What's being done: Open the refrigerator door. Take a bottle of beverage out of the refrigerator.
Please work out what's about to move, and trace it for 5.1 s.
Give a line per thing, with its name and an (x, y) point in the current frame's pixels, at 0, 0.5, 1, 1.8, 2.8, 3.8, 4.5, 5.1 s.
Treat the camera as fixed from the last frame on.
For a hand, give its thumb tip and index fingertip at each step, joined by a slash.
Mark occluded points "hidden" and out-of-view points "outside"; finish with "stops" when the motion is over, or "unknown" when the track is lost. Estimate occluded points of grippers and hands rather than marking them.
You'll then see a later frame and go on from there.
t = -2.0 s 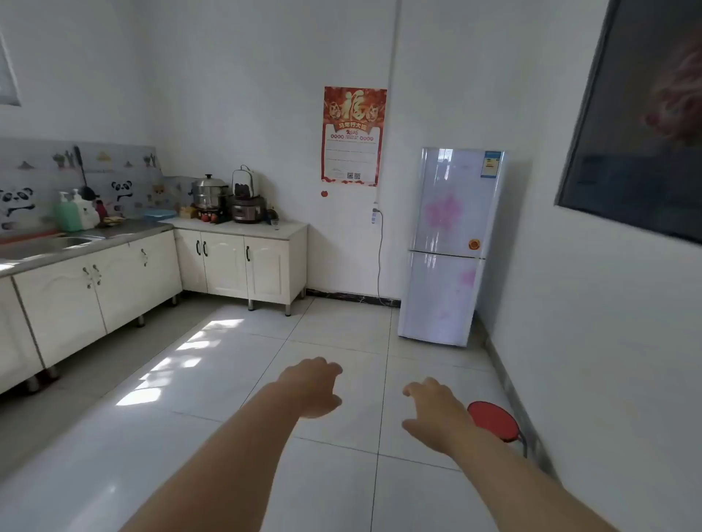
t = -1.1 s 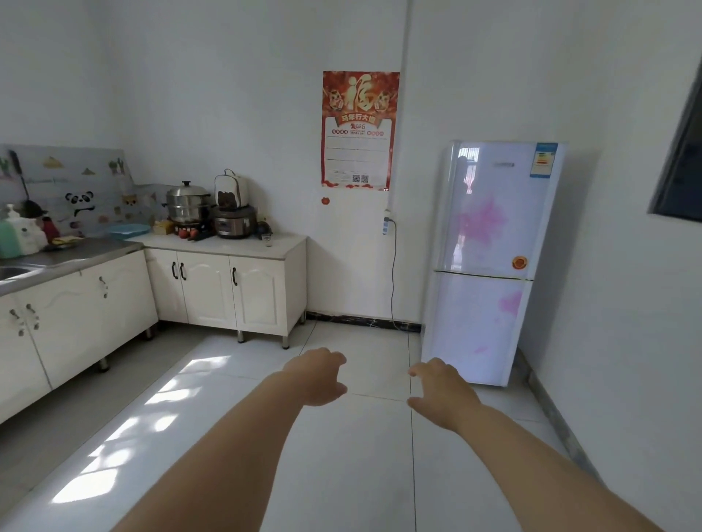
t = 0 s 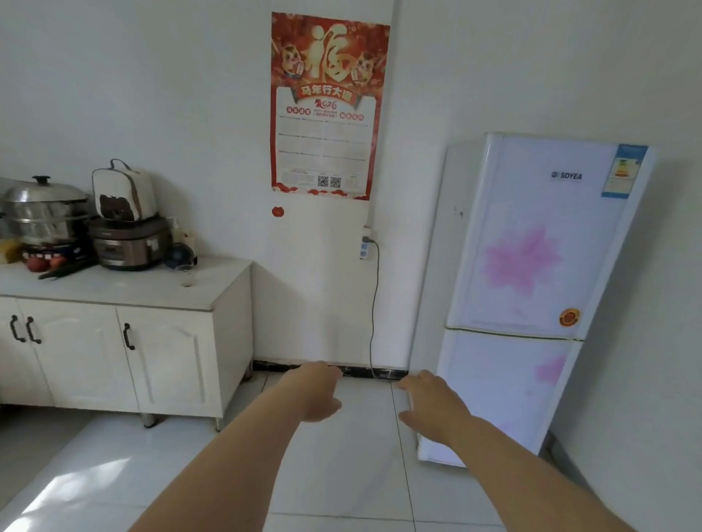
upper refrigerator door: (545, 239) (545, 239) (545, 239) (545, 239) (516, 251) (553, 260) (614, 263) (657, 261)
left hand: (337, 398)/(335, 373) (361, 302)/(363, 290) (373, 277)/(377, 270) (431, 223)/(439, 214) (471, 185)/(476, 175) (482, 201)/(491, 187) (553, 247)/(569, 238) (582, 257)/(594, 241)
right hand: (399, 408)/(397, 377) (402, 316)/(401, 305) (401, 287)/(405, 279) (449, 212)/(452, 199) (474, 180)/(477, 167) (516, 204)/(524, 180) (572, 247)/(584, 220) (623, 285)/(625, 262)

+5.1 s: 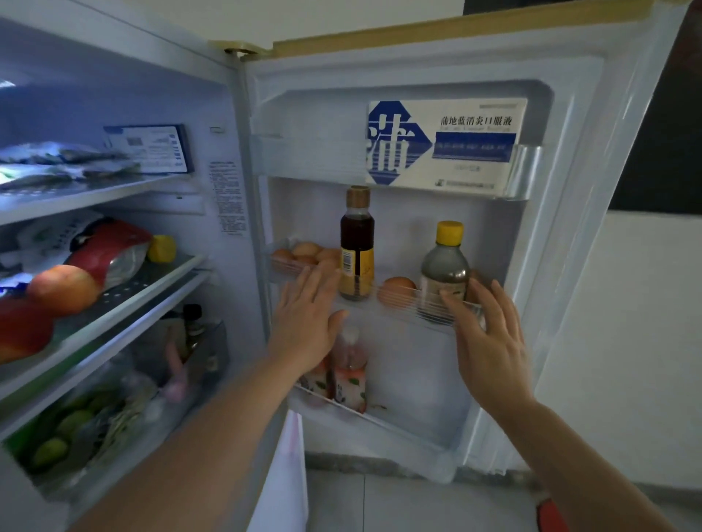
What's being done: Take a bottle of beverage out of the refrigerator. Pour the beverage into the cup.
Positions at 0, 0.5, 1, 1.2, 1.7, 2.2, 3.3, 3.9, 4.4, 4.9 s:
pink-labeled tea bottle: (350, 375) (350, 375) (378, 382) (381, 382) (384, 373) (338, 387) hidden hidden hidden hidden
white bottle cap: (350, 333) (350, 333) (359, 325) (361, 325) (359, 319) (338, 352) hidden hidden hidden hidden
left hand: (344, 304)/(335, 262) (355, 313)/(348, 273) (329, 401)/(331, 367) (329, 409)/(329, 377) (327, 406)/(326, 374) (309, 447)/(296, 418) unknown
right hand: (464, 330)/(452, 292) (378, 378)/(383, 340) (342, 368)/(372, 337) (341, 366)/(368, 338) (344, 361)/(367, 337) (324, 407)/(342, 362) unknown

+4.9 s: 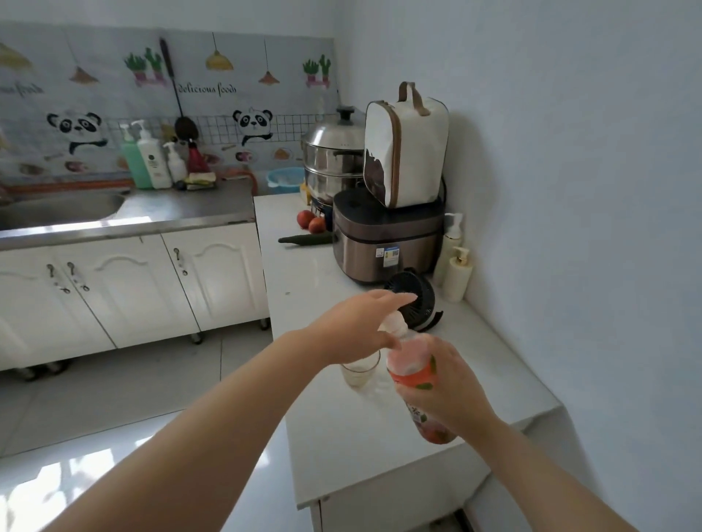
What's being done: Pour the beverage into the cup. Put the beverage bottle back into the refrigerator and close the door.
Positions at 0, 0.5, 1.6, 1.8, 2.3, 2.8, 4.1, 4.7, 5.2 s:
pink-labeled tea bottle: (419, 386) (407, 353) (437, 341) (438, 339) (437, 338) (439, 337) (406, 329) (408, 307) (404, 299)
white bottle cap: (394, 324) (381, 302) (345, 333) (345, 335) (345, 337) (347, 337) (378, 279) (385, 256) (382, 245)
left hand: (400, 339)/(414, 294) (392, 286)/(364, 298) (354, 333)/(342, 324) (354, 335)/(342, 325) (354, 336)/(343, 325) (355, 337)/(344, 326) (379, 271)/(370, 274) (386, 250)/(393, 241) (387, 240)/(400, 231)
right hand: (393, 384)/(410, 343) (386, 351)/(398, 319) (425, 357)/(410, 330) (427, 354)/(411, 327) (426, 352)/(406, 326) (429, 352)/(407, 325) (384, 330)/(389, 296) (387, 309)/(393, 271) (384, 304)/(385, 268)

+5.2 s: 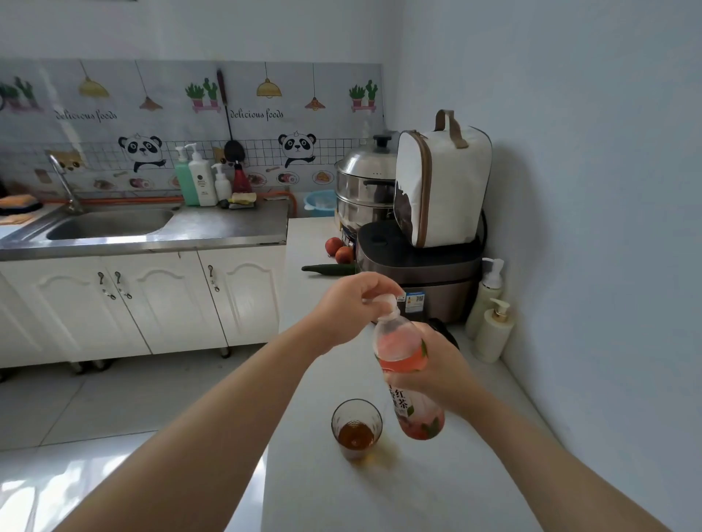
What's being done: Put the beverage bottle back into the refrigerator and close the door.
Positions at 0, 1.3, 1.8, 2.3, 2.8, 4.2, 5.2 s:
pink-labeled tea bottle: (408, 373) (401, 362) (402, 362) (405, 364) (405, 366) (416, 369) outside
white bottle cap: (385, 305) (385, 290) (386, 286) (388, 285) (385, 289) (396, 295) (665, 494)
left hand: (390, 301)/(405, 292) (390, 278)/(403, 267) (396, 275)/(405, 262) (404, 277)/(395, 255) (397, 279)/(394, 266) (407, 290)/(416, 281) (508, 454)/(524, 409)
right hand: (381, 377)/(389, 330) (376, 358)/(383, 319) (376, 358)/(387, 318) (379, 359)/(390, 319) (378, 362)/(389, 320) (390, 369)/(398, 323) outside/(646, 524)

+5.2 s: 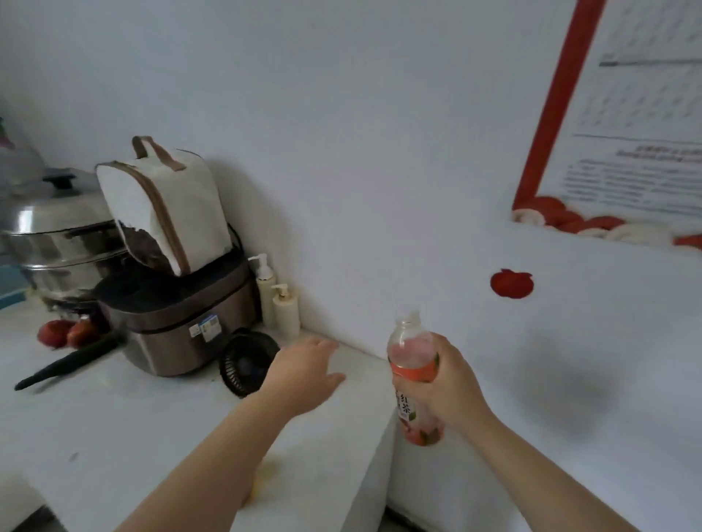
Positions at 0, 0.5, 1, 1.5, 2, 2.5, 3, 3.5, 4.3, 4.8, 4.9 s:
pink-labeled tea bottle: (416, 386) outside hidden hidden hidden hidden hidden hidden hidden hidden hidden
white bottle cap: (408, 319) outside hidden hidden hidden hidden hidden hidden hidden hidden hidden
left hand: (345, 366)/(337, 335) outside unknown
right hand: (389, 382)/(410, 340) outside unknown

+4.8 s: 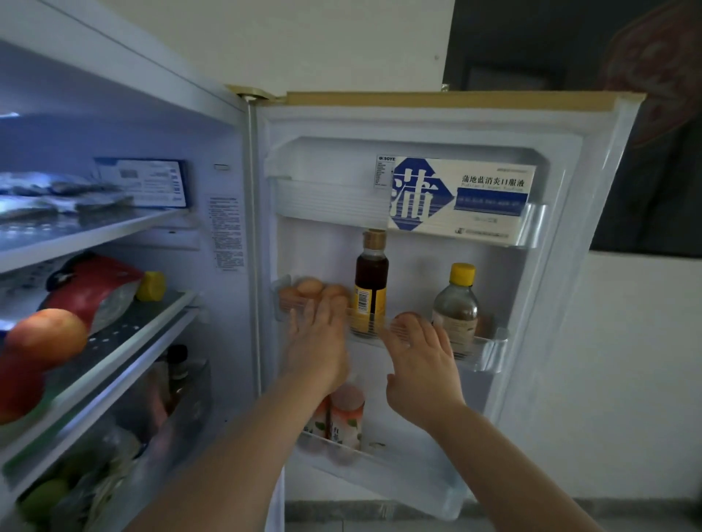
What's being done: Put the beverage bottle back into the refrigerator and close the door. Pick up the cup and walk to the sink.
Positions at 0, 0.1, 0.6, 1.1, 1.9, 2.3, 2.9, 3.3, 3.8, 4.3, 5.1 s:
upper refrigerator door: (400, 302) (400, 302) (418, 364) (326, 433) (148, 422) (140, 427) (177, 457) hidden hidden hidden hidden
left hand: (344, 337)/(343, 285) (339, 350)/(335, 290) (301, 416)/(276, 338) outside outside outside unknown
right hand: (389, 374)/(377, 318) (370, 383)/(364, 327) (428, 467)/(401, 403) (424, 421)/(454, 294) outside outside unknown

